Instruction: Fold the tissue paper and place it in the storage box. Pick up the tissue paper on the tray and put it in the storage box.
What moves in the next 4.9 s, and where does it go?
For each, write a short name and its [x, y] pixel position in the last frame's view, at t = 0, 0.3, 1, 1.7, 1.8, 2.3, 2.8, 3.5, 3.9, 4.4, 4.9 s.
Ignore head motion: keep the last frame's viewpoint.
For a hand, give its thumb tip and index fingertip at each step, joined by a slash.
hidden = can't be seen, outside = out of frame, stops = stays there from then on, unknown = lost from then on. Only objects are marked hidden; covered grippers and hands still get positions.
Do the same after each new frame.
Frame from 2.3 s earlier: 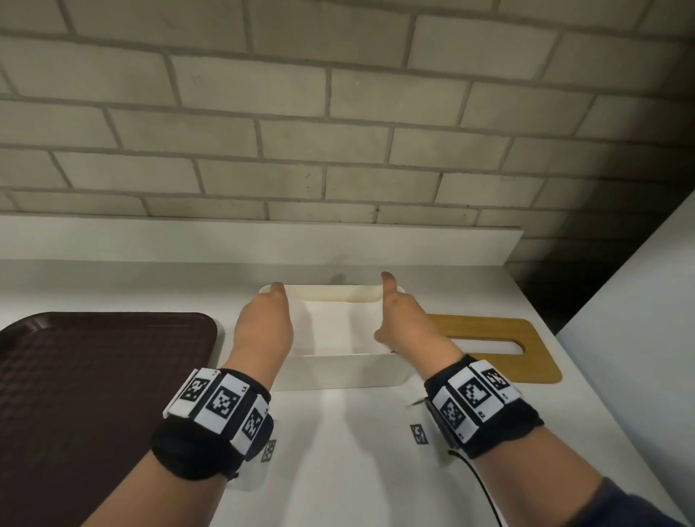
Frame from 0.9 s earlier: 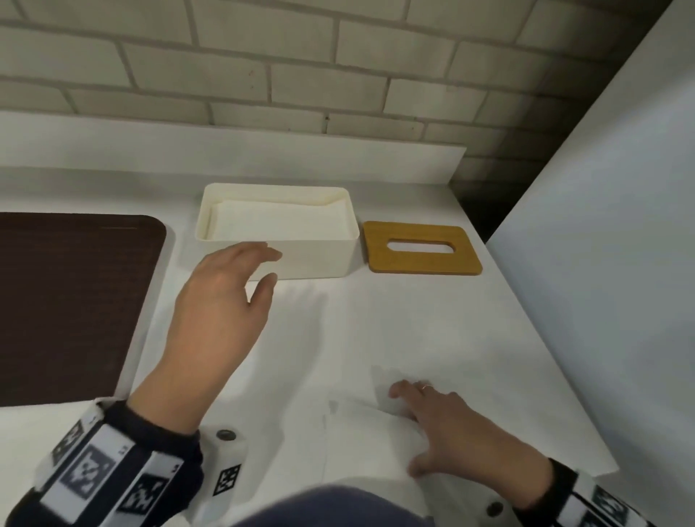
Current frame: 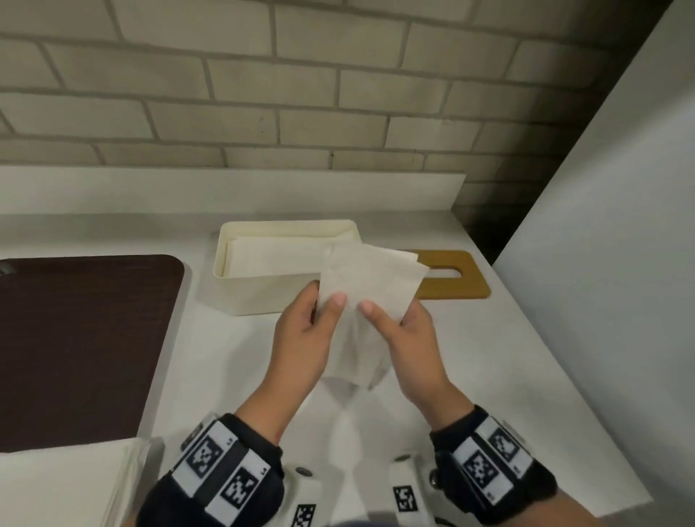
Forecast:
cream plastic storage box: [282, 266] [282, 266] [282, 266] [282, 266] [282, 266] [294, 259] [328, 324] [315, 339] stops
folded white tissue paper: [364, 310] [343, 301] [296, 222] [294, 247] [292, 252] [293, 250] [327, 319] [289, 328] [289, 328] [289, 328] hidden
stack of white tissue paper: [67, 486] [67, 486] hidden hidden hidden hidden hidden outside outside outside [275, 293]
left hand: [347, 289]/[348, 289] [339, 289]/[331, 265] [242, 223]/[226, 201] [282, 248]/[285, 228] [280, 258]/[279, 243] [214, 255]/[219, 239] [232, 310]/[233, 275] outside outside outside [249, 288]/[228, 257]
right hand: [364, 303]/[367, 277] [344, 290]/[352, 270] [355, 214]/[367, 190] [304, 252]/[296, 229] [301, 261]/[297, 239] [367, 243]/[359, 233] [395, 300]/[393, 266] [2, 467]/outside outside [40, 484]/[68, 375] [323, 275]/[340, 251]

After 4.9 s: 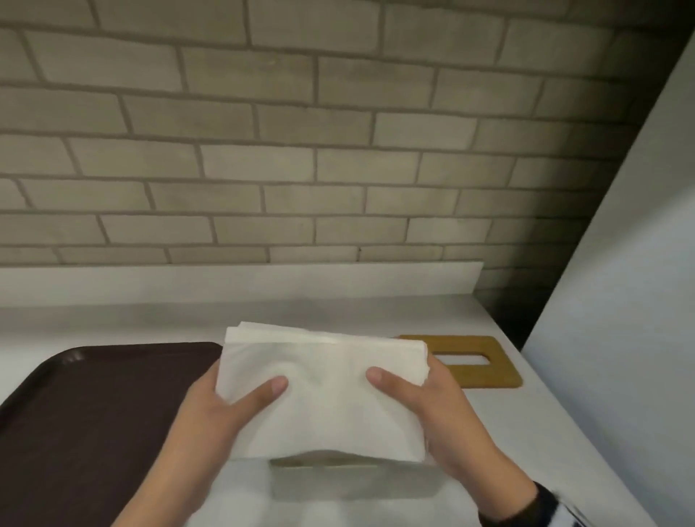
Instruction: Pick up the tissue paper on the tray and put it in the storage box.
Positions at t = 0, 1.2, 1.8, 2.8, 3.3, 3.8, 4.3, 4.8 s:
stack of white tissue paper: [324, 393] [361, 421] [354, 425] [352, 437] stops
stack of white tissue paper: hidden hidden hidden outside outside [261, 387] [379, 367] [368, 396]
left hand: [300, 388]/[281, 357] [307, 389]/[296, 365] [310, 443]/[327, 400] outside outside [210, 395]/[218, 350] [364, 374]/[373, 335] [332, 405]/[325, 387]
right hand: [362, 375]/[374, 349] [412, 392]/[413, 354] [382, 454]/[360, 394] unknown

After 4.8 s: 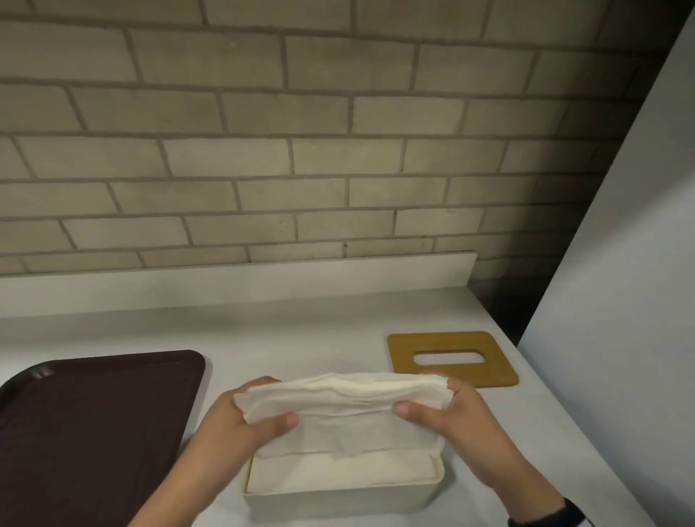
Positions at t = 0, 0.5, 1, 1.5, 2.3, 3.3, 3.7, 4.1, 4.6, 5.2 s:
stack of white tissue paper: [345, 413] [342, 401] [345, 416] [342, 437] [328, 440] [332, 441] stops
left hand: [302, 427]/[298, 405] [306, 420]/[286, 370] [307, 445]/[298, 404] [290, 402]/[285, 370] [275, 428]/[260, 421] [294, 459]/[308, 422] [336, 418]/[338, 388] [294, 444]/[299, 424] [259, 450]/[283, 428] [315, 464]/[328, 390]
right hand: [393, 411]/[396, 382] [383, 416]/[392, 379] [387, 423]/[393, 401] [384, 404]/[391, 382] [363, 411]/[364, 366] [378, 451]/[358, 431] [338, 431]/[335, 385] [385, 396]/[364, 384] [404, 441]/[381, 414] [351, 474]/[328, 399]

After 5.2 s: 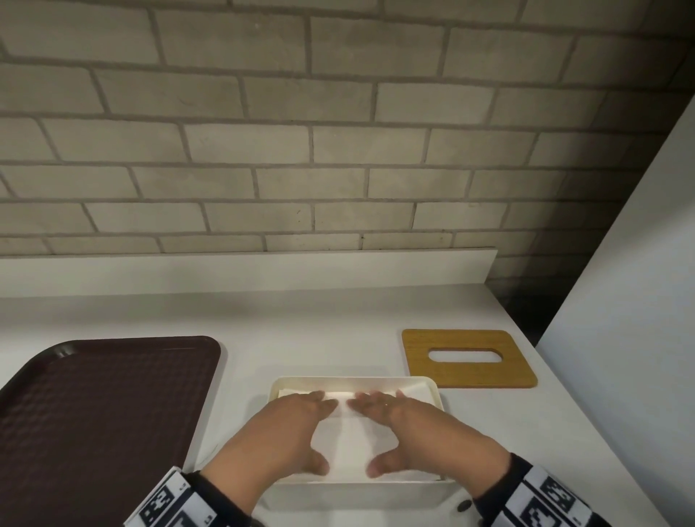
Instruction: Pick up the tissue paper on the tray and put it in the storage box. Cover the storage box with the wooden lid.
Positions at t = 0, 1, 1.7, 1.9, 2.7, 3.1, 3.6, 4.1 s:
slotted wooden lid: [467, 358] [465, 358] [462, 347] [433, 318] [361, 418] [354, 422] [356, 421] [360, 420]
left hand: [329, 456]/[343, 383] [277, 436]/[314, 400] [295, 374]/[303, 349] [301, 340]/[310, 334] [271, 401]/[278, 391] [266, 403]/[270, 387] [270, 370]/[286, 372] [270, 371]/[284, 366]
right hand: [365, 469]/[343, 392] [463, 383]/[440, 351] [452, 380]/[431, 337] [420, 363]/[406, 311] [340, 468]/[308, 409] [327, 460]/[324, 398] [425, 367]/[407, 374] [409, 364]/[401, 367]

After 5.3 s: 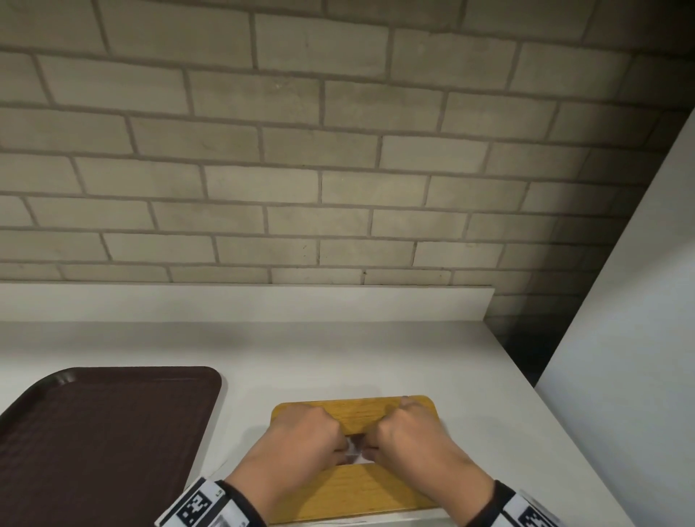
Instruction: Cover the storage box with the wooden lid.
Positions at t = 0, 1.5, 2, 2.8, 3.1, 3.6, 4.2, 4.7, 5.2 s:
left hand: [345, 445]/[328, 446] [350, 451]/[345, 460] [358, 440]/[347, 422] outside/[346, 387] outside/[347, 388] [340, 526]/[350, 392] outside/[347, 394] [360, 457]/[350, 449] [348, 440]/[336, 397]
right hand: [376, 478]/[393, 475] [369, 440]/[359, 438] [355, 443]/[364, 438] [401, 526]/[367, 390] outside/[369, 393] [415, 521]/[370, 397] [409, 526]/[375, 399] [359, 454]/[357, 444] [363, 435]/[363, 406]

